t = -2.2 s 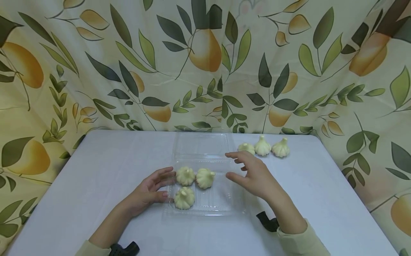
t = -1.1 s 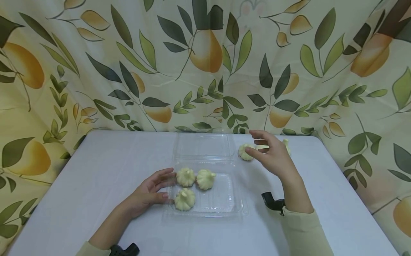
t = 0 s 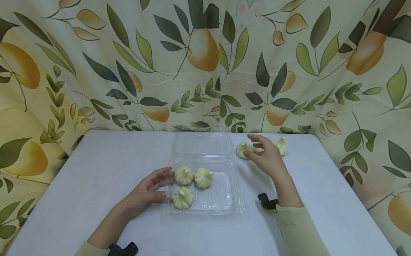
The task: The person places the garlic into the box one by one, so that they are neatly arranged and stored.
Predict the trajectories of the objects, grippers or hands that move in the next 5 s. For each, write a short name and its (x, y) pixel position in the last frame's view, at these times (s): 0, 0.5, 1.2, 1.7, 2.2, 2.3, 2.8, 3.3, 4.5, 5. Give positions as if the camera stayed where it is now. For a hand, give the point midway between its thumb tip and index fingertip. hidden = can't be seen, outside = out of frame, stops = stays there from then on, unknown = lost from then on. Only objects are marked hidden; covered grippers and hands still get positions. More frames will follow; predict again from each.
right hand: (253, 144) (252, 146) (252, 147) (251, 149) (249, 153) (249, 154) (249, 156) (251, 155) (253, 150) (253, 149)

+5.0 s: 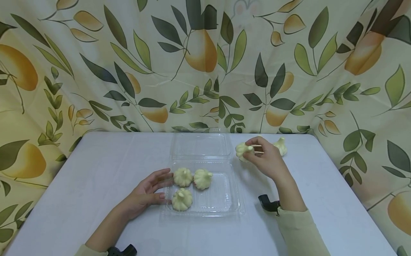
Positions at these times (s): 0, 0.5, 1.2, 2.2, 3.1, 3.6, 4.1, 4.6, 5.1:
white garlic bulb: (243, 151) (240, 152) (231, 160) (218, 170) (211, 179) (209, 182) (207, 188) (207, 197) (207, 198)
right hand: (252, 149) (248, 150) (239, 159) (227, 170) (218, 180) (216, 182) (214, 188) (215, 198) (214, 198)

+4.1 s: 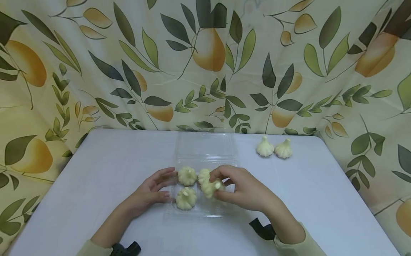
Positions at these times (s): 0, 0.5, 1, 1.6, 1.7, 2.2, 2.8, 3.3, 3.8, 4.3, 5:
white garlic bulb: (213, 188) (213, 197) (212, 198) (209, 198) stops
right hand: (220, 189) (221, 198) (219, 199) (217, 198) (216, 198) (215, 199) (215, 200) (214, 200) (214, 201) (215, 200) (222, 190)

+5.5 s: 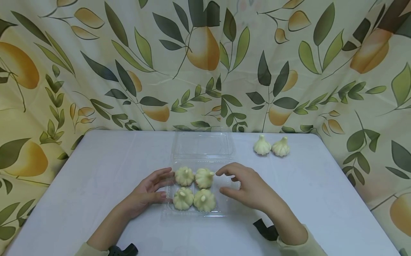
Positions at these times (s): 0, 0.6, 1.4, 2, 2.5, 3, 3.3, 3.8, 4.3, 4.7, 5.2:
right hand: (226, 183) (237, 172) (251, 161) (260, 157) (266, 154) (269, 153) (270, 153) (272, 152) (274, 152) stops

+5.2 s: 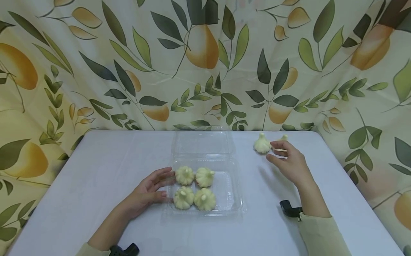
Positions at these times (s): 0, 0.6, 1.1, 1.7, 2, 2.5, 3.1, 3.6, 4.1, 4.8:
white garlic bulb: (283, 142) (283, 142) (283, 142) (283, 142) (283, 142) (278, 147) (277, 149) (277, 152) (276, 147) (264, 141)
right hand: (275, 149) (281, 136) (289, 133) (290, 135) (287, 137) (287, 137) (282, 146) (281, 149) (280, 144) (271, 135)

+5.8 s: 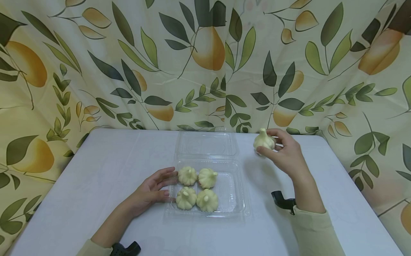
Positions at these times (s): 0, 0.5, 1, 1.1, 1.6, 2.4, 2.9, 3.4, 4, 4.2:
white garlic bulb: (264, 142) (256, 143) (254, 144) (253, 145) (250, 147) (244, 151) (239, 157) (235, 162) (232, 167) (231, 168)
right hand: (267, 140) (261, 142) (257, 143) (257, 144) (254, 146) (249, 150) (243, 157) (240, 163) (239, 168) (235, 169)

